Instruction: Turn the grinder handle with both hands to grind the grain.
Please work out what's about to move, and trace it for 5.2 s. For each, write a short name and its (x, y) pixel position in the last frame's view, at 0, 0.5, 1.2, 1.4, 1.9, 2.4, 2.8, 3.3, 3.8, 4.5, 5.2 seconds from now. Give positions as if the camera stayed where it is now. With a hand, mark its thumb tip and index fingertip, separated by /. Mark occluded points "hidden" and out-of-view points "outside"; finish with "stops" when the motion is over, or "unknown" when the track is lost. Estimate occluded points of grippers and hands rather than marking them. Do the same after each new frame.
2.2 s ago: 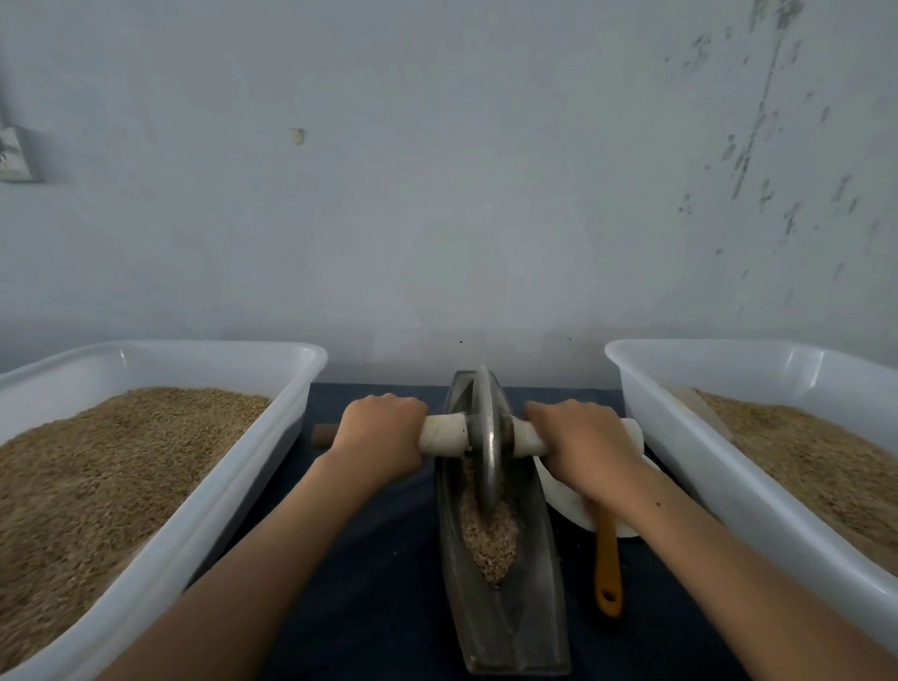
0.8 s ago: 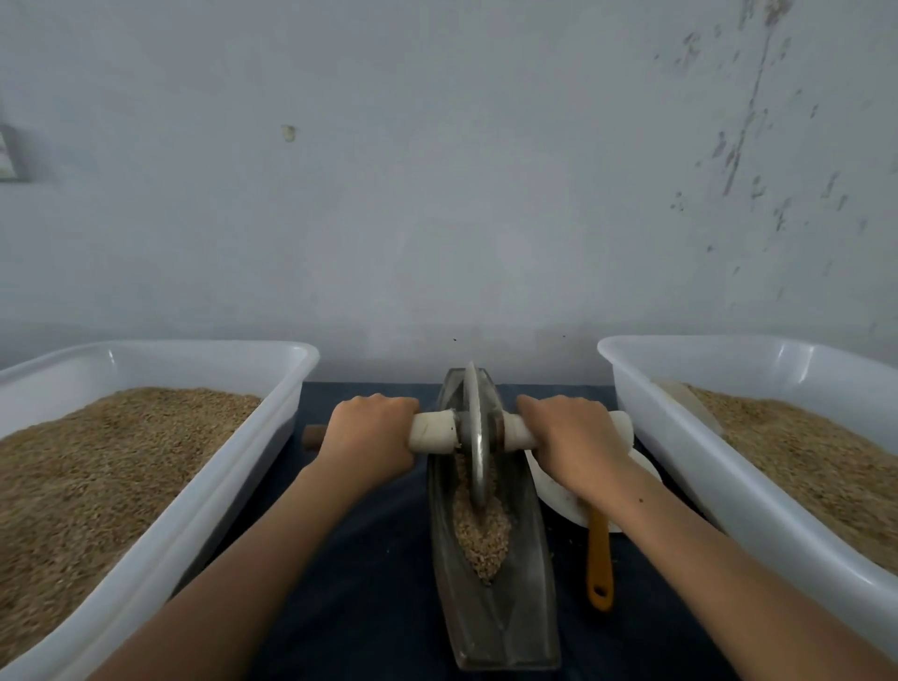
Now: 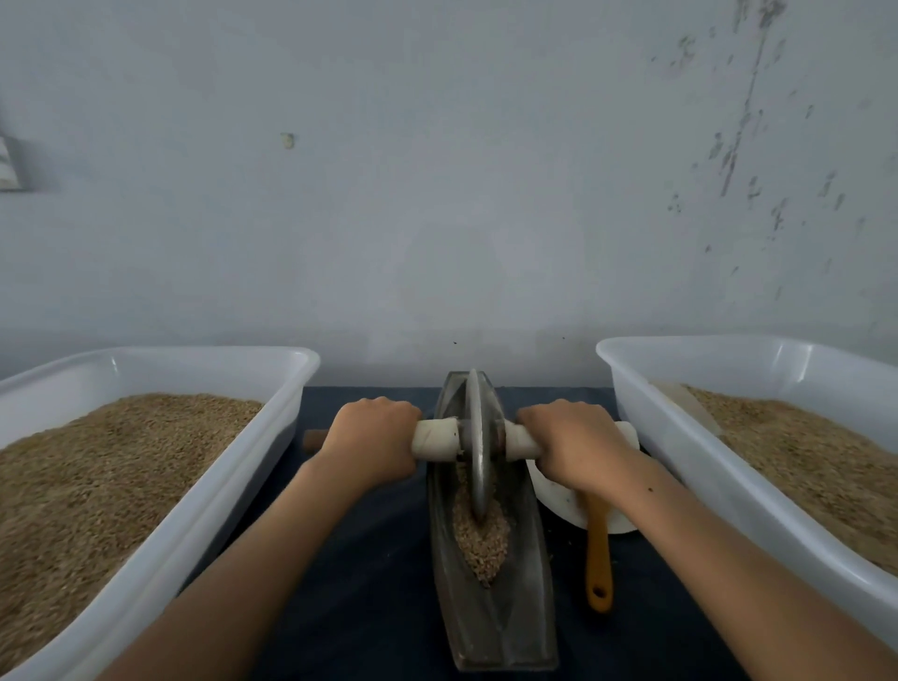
metal grinding wheel with axle handle: (477, 441) (474, 433) (478, 445) (476, 432) (481, 460) (473, 437) (479, 449) (476, 447) (473, 432) (476, 432) (476, 444)
left hand: (414, 446)/(415, 427) (412, 436)/(413, 422) (413, 456)/(414, 432) (424, 425)/(419, 410) (406, 490)/(411, 454) (417, 440)/(416, 422) (410, 469)/(412, 439) (409, 463)/(411, 436) (415, 430)/(414, 415) (417, 429)/(416, 412) (411, 458)/(413, 431)
right hand: (537, 443)/(522, 436) (532, 425)/(521, 417) (537, 449)/(517, 437) (527, 426)/(519, 419) (550, 478)/(527, 460) (536, 434)/(520, 421) (538, 455)/(516, 438) (538, 448)/(520, 436) (528, 427)/(519, 419) (531, 425)/(519, 421) (536, 442)/(516, 431)

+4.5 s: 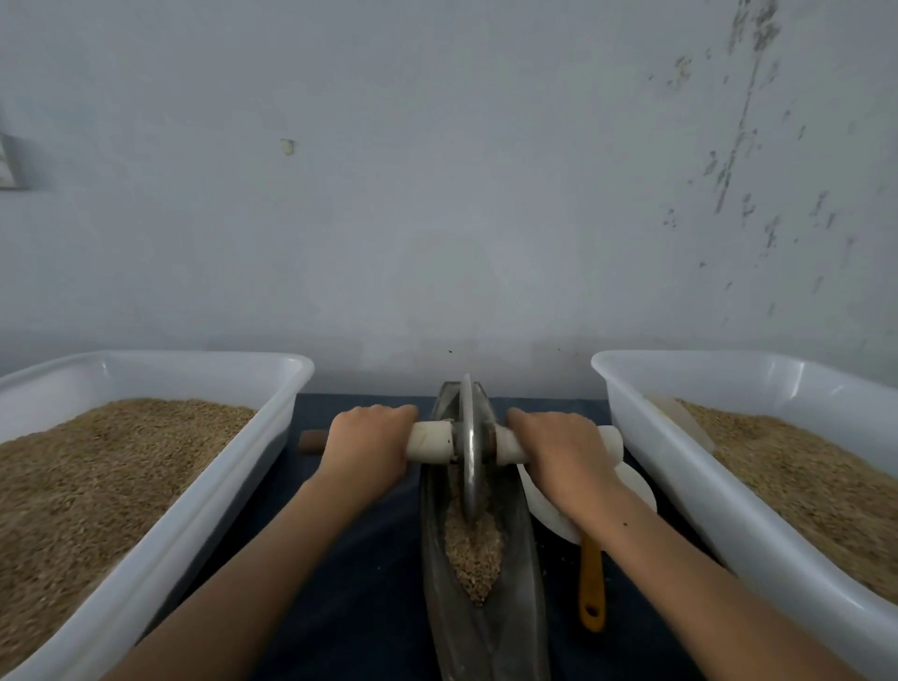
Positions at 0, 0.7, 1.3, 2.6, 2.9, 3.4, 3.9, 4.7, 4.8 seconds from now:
metal grinding wheel with axle handle: (470, 444) (470, 455) (473, 470) (464, 446) (468, 467) (466, 450) (468, 452) (468, 447) (468, 443)
left hand: (411, 440)/(410, 422) (404, 470)/(406, 442) (395, 503)/(402, 465) (405, 443)/(404, 430) (394, 495)/(398, 460) (400, 455)/(402, 435) (398, 465)/(399, 443) (403, 456)/(404, 437) (407, 442)/(404, 429)
right hand: (526, 438)/(514, 433) (531, 455)/(511, 444) (541, 487)/(527, 471) (525, 445)/(514, 432) (539, 477)/(519, 459) (527, 445)/(515, 436) (530, 444)/(509, 432) (529, 441)/(512, 431) (524, 437)/(513, 429)

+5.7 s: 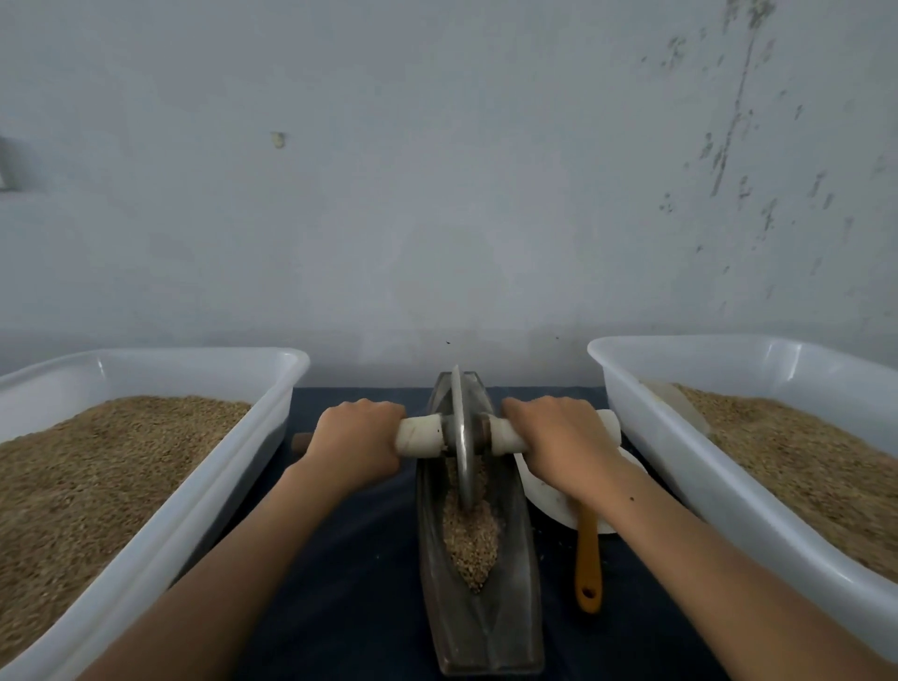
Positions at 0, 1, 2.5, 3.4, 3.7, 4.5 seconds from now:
metal grinding wheel with axle handle: (462, 437) (465, 453) (468, 453) (467, 454) (460, 430) (466, 432)
left hand: (400, 443)/(401, 424) (390, 485)/(390, 451) (392, 482)/(394, 451) (393, 486)/(395, 451) (405, 434)/(402, 421) (407, 431)/(403, 420)
right hand: (521, 432)/(507, 418) (536, 458)/(516, 446) (534, 463)/(516, 449) (534, 463)/(513, 447) (520, 419)/(504, 412) (525, 426)/(513, 420)

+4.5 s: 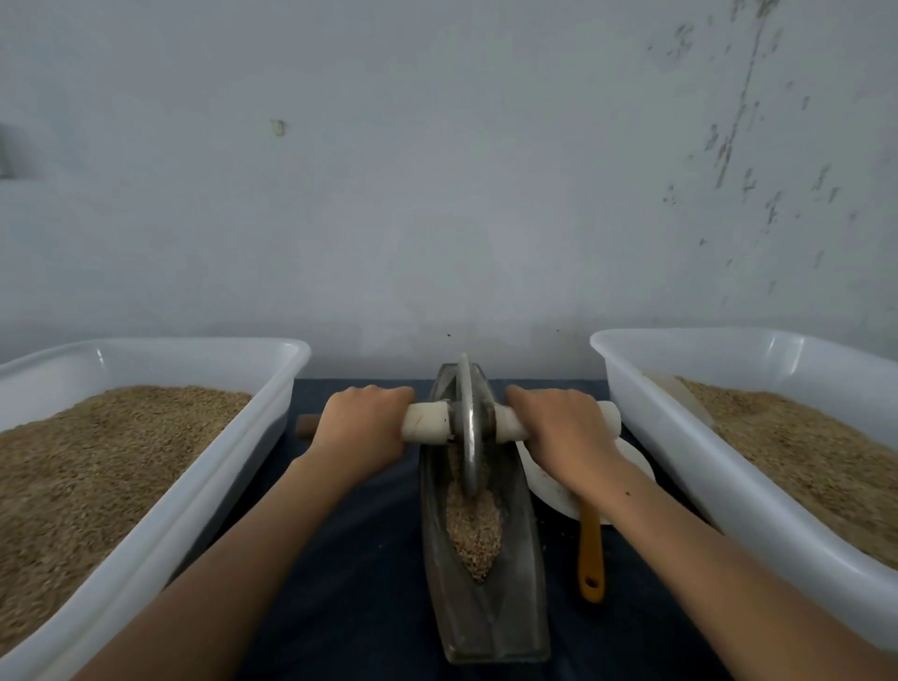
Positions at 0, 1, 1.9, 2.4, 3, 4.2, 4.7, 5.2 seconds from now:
metal grinding wheel with axle handle: (469, 423) (467, 437) (473, 447) (472, 426) (473, 419) (471, 447) (470, 428) (469, 429)
left hand: (410, 421)/(406, 411) (397, 460)/(401, 434) (398, 475)/(401, 441) (401, 427)/(404, 407) (410, 410)/(408, 395) (394, 480)/(400, 446) (402, 431)/(405, 414) (401, 435)/(403, 416)
right hand: (527, 417)/(516, 411) (535, 443)/(521, 432) (544, 471)/(524, 450) (530, 428)/(516, 417) (523, 417)/(517, 408) (544, 461)/(533, 448) (530, 430)/(514, 420) (529, 425)/(510, 415)

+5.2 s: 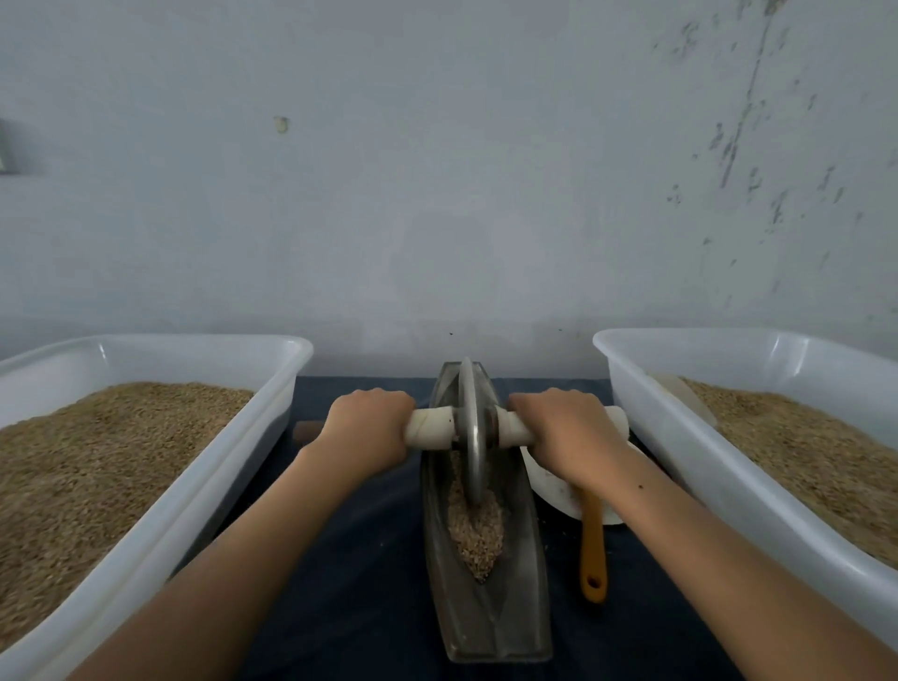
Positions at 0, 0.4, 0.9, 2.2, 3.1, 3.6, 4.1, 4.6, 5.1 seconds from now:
metal grinding wheel with axle handle: (471, 428) (469, 437) (470, 422) (474, 447) (473, 440) (473, 441) (471, 421) (474, 440) (475, 437)
left hand: (403, 434)/(404, 415) (401, 456)/(403, 429) (409, 415)/(407, 405) (394, 478)/(400, 443) (400, 466)/(403, 434) (399, 468)/(402, 433) (407, 419)/(408, 403) (399, 464)/(399, 431) (403, 452)/(407, 427)
right hand: (532, 425)/(512, 415) (539, 443)/(523, 431) (525, 417)/(517, 409) (542, 459)/(527, 444) (538, 441)/(519, 432) (543, 447)/(522, 436) (523, 416)/(516, 410) (535, 440)/(510, 429) (538, 447)/(520, 435)

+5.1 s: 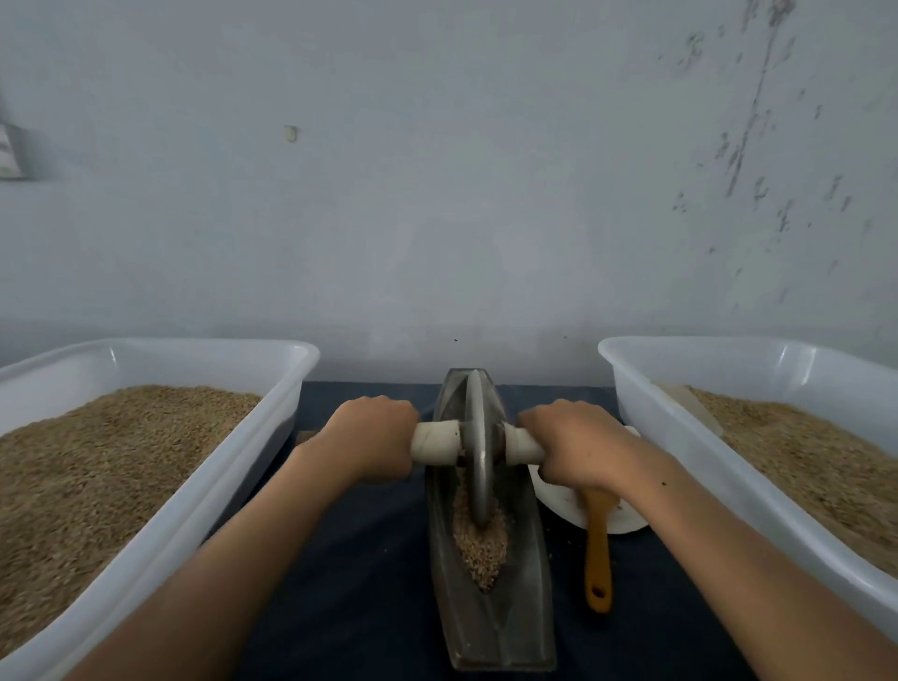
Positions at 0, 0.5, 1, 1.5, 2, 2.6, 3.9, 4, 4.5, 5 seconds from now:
left hand: (407, 458)/(411, 433) (418, 421)/(414, 402) (401, 483)/(403, 449) (412, 426)/(413, 407) (410, 435)/(411, 416) (405, 468)/(408, 437) (405, 472)/(406, 442) (402, 486)/(404, 453) (414, 428)/(415, 408) (409, 442)/(409, 421)
right hand: (542, 454)/(524, 442) (531, 426)/(521, 418) (547, 463)/(530, 454) (535, 431)/(525, 422) (534, 430)/(518, 421) (540, 449)/(521, 439) (547, 449)/(525, 438) (551, 460)/(528, 443) (530, 430)/(516, 417) (532, 438)/(517, 430)

